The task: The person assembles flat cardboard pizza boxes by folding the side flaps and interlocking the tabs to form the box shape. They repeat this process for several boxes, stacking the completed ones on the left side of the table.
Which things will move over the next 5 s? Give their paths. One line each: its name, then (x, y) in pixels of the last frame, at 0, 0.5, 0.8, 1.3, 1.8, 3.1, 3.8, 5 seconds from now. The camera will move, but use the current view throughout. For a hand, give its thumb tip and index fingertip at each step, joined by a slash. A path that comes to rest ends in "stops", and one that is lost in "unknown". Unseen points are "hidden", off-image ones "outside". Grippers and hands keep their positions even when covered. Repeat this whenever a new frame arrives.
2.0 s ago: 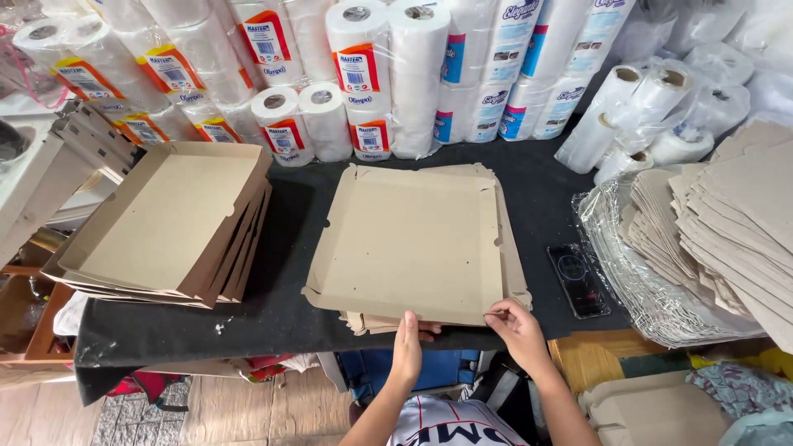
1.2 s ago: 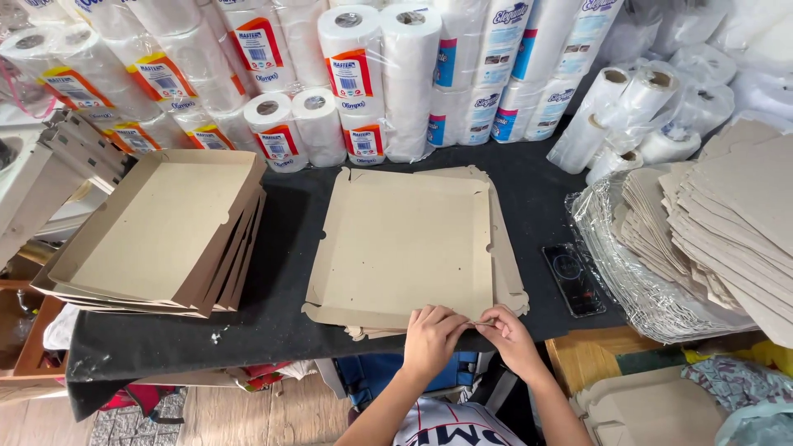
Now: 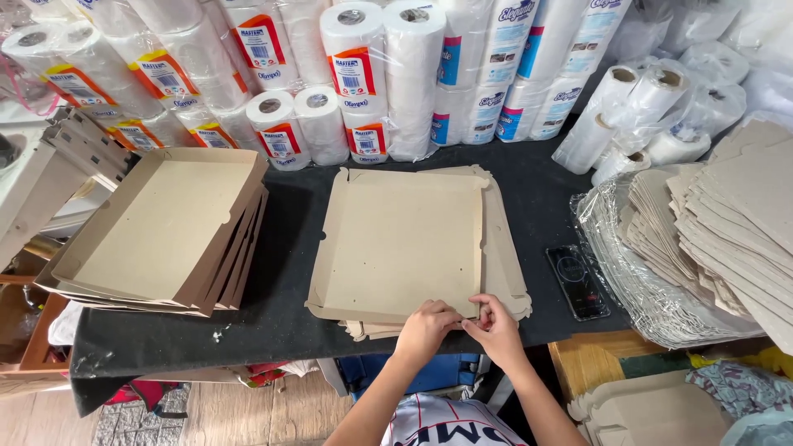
brown cardboard pizza box tray: (399, 245) (398, 244) (399, 246) (397, 246) (418, 244) (425, 248) (399, 249) (393, 248)
left hand: (458, 324)/(462, 320) (457, 320)/(460, 318) (456, 322)/(459, 320) (457, 320)/(460, 318) (407, 321)/(420, 315) (434, 342)/(435, 340) (459, 328)/(454, 330) (446, 343)/(458, 323)
right hand: (463, 321)/(468, 302) (467, 318)/(465, 304) (470, 318)/(472, 302) (465, 318)/(466, 305) (503, 296)/(502, 294) (476, 302)/(480, 316) (463, 328)/(460, 317) (456, 325)/(461, 308)

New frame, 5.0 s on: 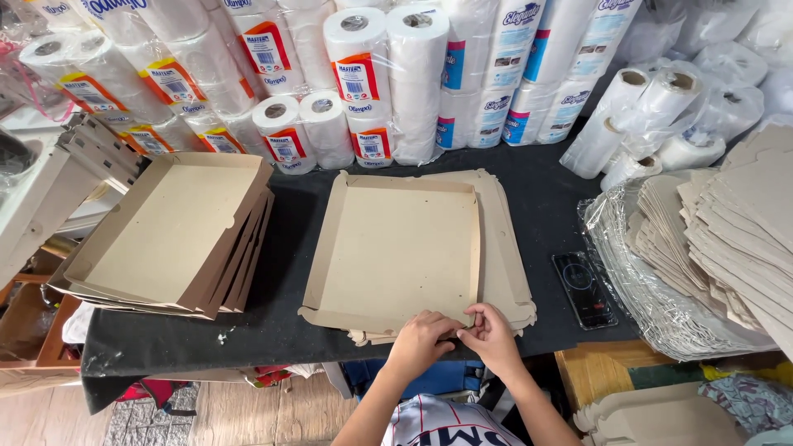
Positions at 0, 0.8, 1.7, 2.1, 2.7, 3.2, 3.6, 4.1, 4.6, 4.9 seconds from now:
brown cardboard pizza box tray: (396, 253) (391, 256) (392, 256) (406, 257) (407, 265) (414, 271) (414, 262) (411, 254) stops
left hand: (448, 349)/(460, 329) (453, 324)/(456, 324) (452, 324)/(454, 322) (410, 331)/(412, 323) (439, 331)/(445, 330) (430, 395)/(449, 360) (444, 350)/(447, 348) (460, 336)/(456, 337) stops
right hand: (459, 332)/(464, 315) (465, 322)/(464, 309) (470, 316)/(467, 307) (496, 306)/(490, 300) (444, 337)/(438, 322) (487, 305)/(487, 312) (464, 339)/(463, 327) (472, 337)/(476, 341) (465, 335)/(467, 329) (465, 335)/(465, 329)

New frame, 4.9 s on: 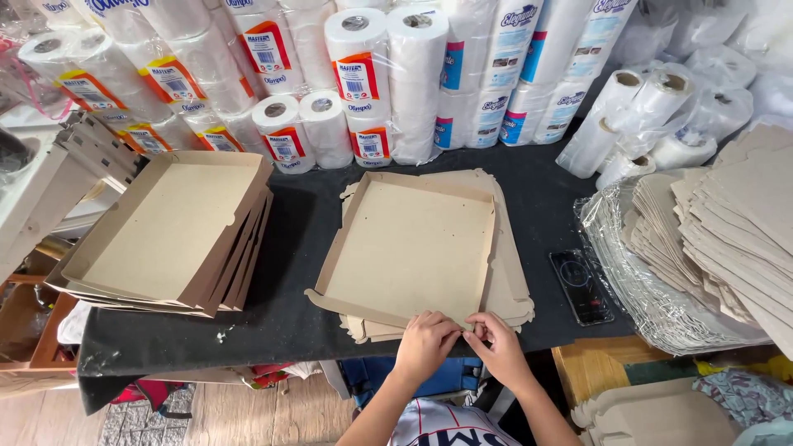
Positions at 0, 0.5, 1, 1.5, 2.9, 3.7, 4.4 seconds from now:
left hand: (459, 332)/(459, 332) (448, 331)/(453, 327) (424, 323)/(420, 322) (439, 321)/(438, 324) (434, 323)/(435, 326) (443, 320)/(448, 321) (447, 320)/(451, 320)
right hand: (465, 332)/(465, 326) (466, 328)/(464, 319) (475, 319)/(471, 321) (452, 330)/(446, 311) (454, 322)/(450, 311) (452, 322)/(456, 314) (450, 322)/(450, 318)

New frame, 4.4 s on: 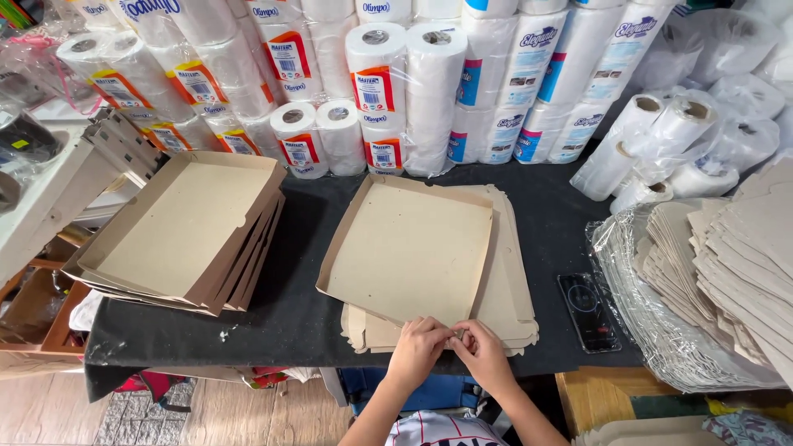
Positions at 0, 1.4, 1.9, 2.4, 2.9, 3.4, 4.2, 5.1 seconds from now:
brown cardboard pizza box tray: (409, 250) (424, 252) (426, 259) (424, 257) (424, 257) (422, 257) (431, 267) (236, 220)
left hand: (449, 337)/(454, 337) (395, 319)/(397, 319) (418, 373)/(422, 344) (419, 342)/(417, 342) (425, 342)/(426, 344) (423, 340)/(421, 345) (355, 303)/(346, 280) (197, 344)/(169, 330)
right hand: (452, 338)/(453, 335) (487, 323)/(487, 309) (447, 340)/(454, 335) (430, 353)/(438, 351) (436, 353)/(446, 351) (431, 358)/(435, 353) (476, 356)/(489, 359) (367, 263)/(370, 249)

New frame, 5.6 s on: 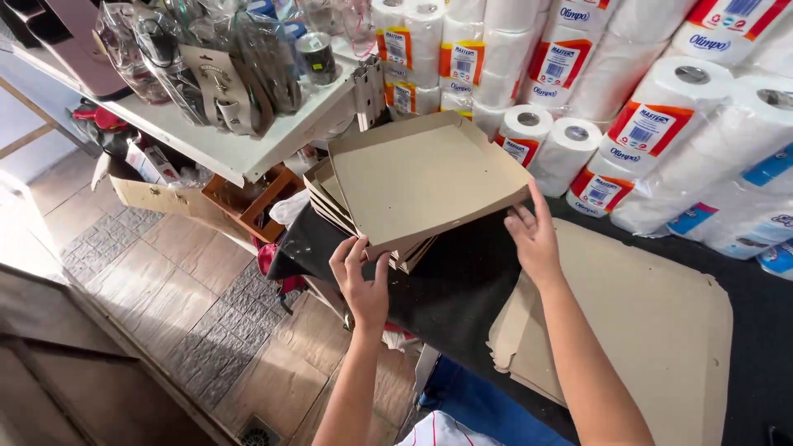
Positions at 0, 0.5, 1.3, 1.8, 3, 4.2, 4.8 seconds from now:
brown cardboard pizza box tray: (428, 183) (413, 170) stops
brown cardboard pizza box blank with round hole: (626, 325) (626, 325) (626, 325) (626, 325) (627, 323) (613, 214) (627, 305)
left hand: (386, 253)/(364, 237) (399, 246)/(367, 225) (522, 355)/(525, 308) (522, 375)/(535, 327) (557, 397)/(580, 364) (505, 292)/(506, 278) (540, 341)/(533, 328)
right hand: (507, 218)/(533, 181) (481, 213)/(496, 176) (585, 325)/(589, 302) (644, 410)/(683, 399) outside (619, 423)/(640, 387) (623, 419)/(622, 436)

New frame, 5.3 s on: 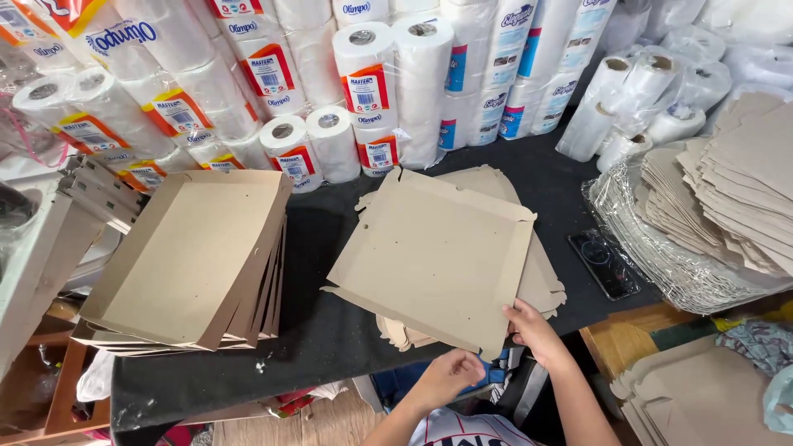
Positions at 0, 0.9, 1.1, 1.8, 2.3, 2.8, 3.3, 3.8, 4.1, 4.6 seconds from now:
left hand: (483, 373)/(481, 371) (471, 339)/(476, 345) (475, 334)/(484, 334) (485, 333)/(488, 328) (472, 329)/(477, 324) (479, 325)/(488, 323) (482, 323)/(492, 319) (439, 341)/(439, 325) (433, 331)/(435, 332) (483, 353)/(477, 336)
right hand: (502, 306)/(500, 314) (497, 324)/(504, 313) (484, 357)/(493, 305) (496, 329)/(503, 336) (493, 325)/(509, 327) (494, 321)/(496, 316) (500, 316)/(499, 310) (521, 299)/(521, 300) (514, 300)/(510, 287) (484, 333)/(485, 324)

